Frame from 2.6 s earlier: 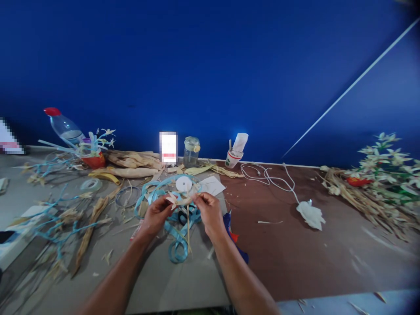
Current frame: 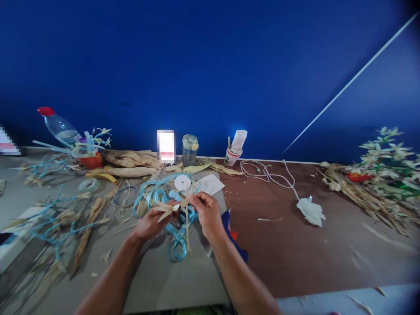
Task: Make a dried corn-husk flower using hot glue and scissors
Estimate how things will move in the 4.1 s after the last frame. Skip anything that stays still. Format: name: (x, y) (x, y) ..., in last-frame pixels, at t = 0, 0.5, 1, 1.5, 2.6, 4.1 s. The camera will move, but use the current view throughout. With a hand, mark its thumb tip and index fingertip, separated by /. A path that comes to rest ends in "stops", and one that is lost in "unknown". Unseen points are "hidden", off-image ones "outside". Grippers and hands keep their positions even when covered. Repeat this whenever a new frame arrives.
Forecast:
dried corn-husk flower: (171, 208) (171, 205) (175, 209) (175, 210) (167, 198) (163, 198)
blue hot glue gun: (229, 231) (229, 231) (229, 231) (229, 231) (229, 231) (197, 202)
left hand: (172, 212)/(176, 215) (171, 209)/(178, 203) (175, 210)/(179, 208) (175, 210)/(176, 211) (168, 201)/(168, 201) (166, 199)/(167, 200)
right hand: (190, 196)/(191, 205) (190, 196)/(190, 204) (187, 198)/(185, 205) (184, 201)/(182, 208) (214, 205)/(212, 202) (203, 209)/(189, 217)

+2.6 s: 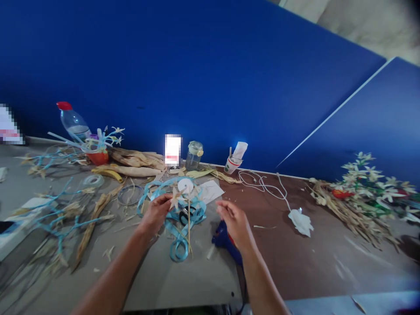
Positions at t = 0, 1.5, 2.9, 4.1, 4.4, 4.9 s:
blue hot glue gun: (223, 238) (204, 203) (193, 215) (198, 213) (199, 208) (202, 208)
right hand: (220, 207)/(216, 205) (213, 209)/(198, 216) (197, 226)/(196, 218) (207, 225)/(204, 222) (210, 219)/(209, 222) (210, 216)/(212, 223)

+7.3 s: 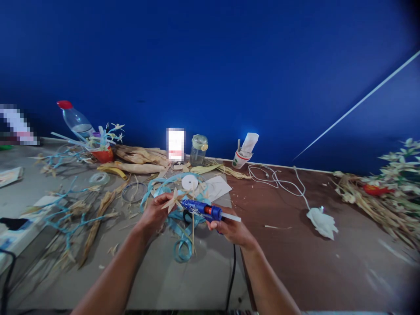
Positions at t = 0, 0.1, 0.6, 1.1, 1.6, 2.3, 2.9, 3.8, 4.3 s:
dried corn-husk flower: (174, 200) (174, 200) (174, 201) (173, 200) (173, 201) (175, 202) (178, 205) (182, 207) (184, 205)
blue hot glue gun: (205, 209) (205, 209) (207, 209) (212, 208) (216, 211) (220, 220) (226, 223) stops
left hand: (180, 204)/(176, 205) (179, 203)/(176, 205) (178, 203)/(174, 204) (177, 203)/(174, 203) (176, 201)/(174, 202) (176, 205)/(175, 204) (179, 205)/(179, 208) (184, 208)/(181, 213) (185, 208)/(183, 213)
right hand: (212, 223)/(214, 227) (212, 222)/(214, 227) (213, 221)/(215, 225) (218, 221)/(216, 222) (220, 222)/(221, 211) (226, 215)/(222, 209) (184, 205)/(180, 207) (185, 209)/(182, 211) (184, 206)/(183, 209)

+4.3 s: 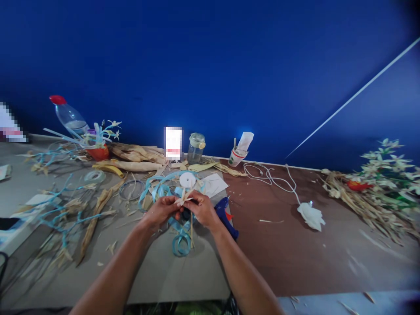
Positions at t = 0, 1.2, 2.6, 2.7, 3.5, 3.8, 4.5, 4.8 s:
dried corn-husk flower: (183, 201) (186, 198) (186, 198) (185, 198) (169, 189) stops
thin corn-husk strip: (192, 224) (192, 224) (192, 224) (192, 224) (192, 219) (200, 206) (193, 201) (193, 201)
left hand: (184, 204)/(181, 209) (182, 203)/(187, 201) (185, 206)/(187, 200) (185, 205)/(187, 199) (168, 192)/(172, 188) stops
right hand: (183, 202)/(182, 205) (185, 201)/(183, 203) (193, 194)/(194, 199) (194, 193)/(194, 200) (192, 208)/(193, 190) (201, 195)/(202, 182) (190, 210)/(187, 203) (190, 209)/(188, 199)

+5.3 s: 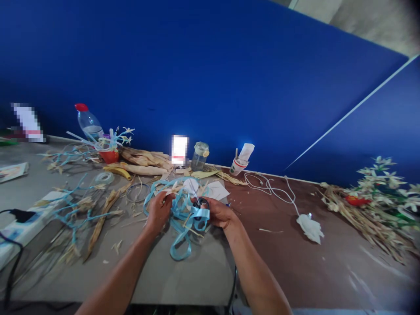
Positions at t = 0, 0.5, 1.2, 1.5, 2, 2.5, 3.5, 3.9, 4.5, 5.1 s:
dried corn-husk flower: (171, 190) (171, 191) (171, 193) (171, 193) (173, 195) (176, 197) (177, 197) (177, 198) (173, 194) (178, 196)
black-handled scissors: (198, 204) (204, 189) (201, 205) (201, 208) (200, 208) (199, 209) (198, 209) (198, 209) (202, 200) (191, 206)
left hand: (172, 195)/(174, 200) (173, 195)/(176, 197) (168, 195)/(175, 191) (170, 196)/(176, 191) (171, 196)/(177, 193) (173, 199)/(180, 195) (173, 199)/(180, 196) (172, 199)/(180, 195) (169, 197)/(175, 191) (178, 199)/(180, 199)
right hand: (199, 207)/(193, 202) (198, 197)/(198, 185) (202, 215)/(196, 211) (200, 217)/(196, 215) (201, 219)/(195, 215) (200, 220)/(194, 215) (203, 219)/(195, 213) (203, 219)/(195, 212) (202, 212)/(198, 204) (191, 214)/(192, 204)

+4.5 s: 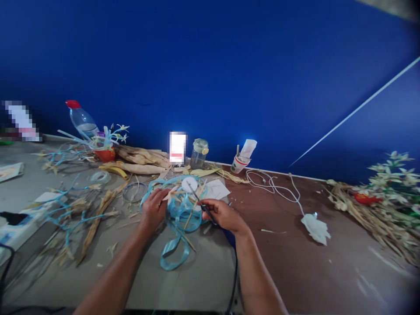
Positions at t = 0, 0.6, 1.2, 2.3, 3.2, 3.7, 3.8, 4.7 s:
dried corn-husk flower: (170, 194) (175, 197) (177, 196) (184, 203) (190, 201) (193, 201) (193, 201) (189, 200)
black-handled scissors: (199, 201) (189, 207) (186, 215) (188, 218) stops
left hand: (166, 198)/(172, 191) (175, 199)/(177, 199) (179, 201)/(180, 209) (181, 206)/(182, 212) (186, 207)/(190, 208) (187, 206)/(190, 206) (187, 206)/(190, 206) (186, 204)/(184, 206)
right hand: (200, 214)/(196, 205) (188, 215)/(190, 204) (187, 216)/(189, 214) (189, 206)/(185, 205) (189, 204)/(187, 208) (190, 203)/(185, 205) (190, 203)/(185, 206) (187, 205)/(186, 199)

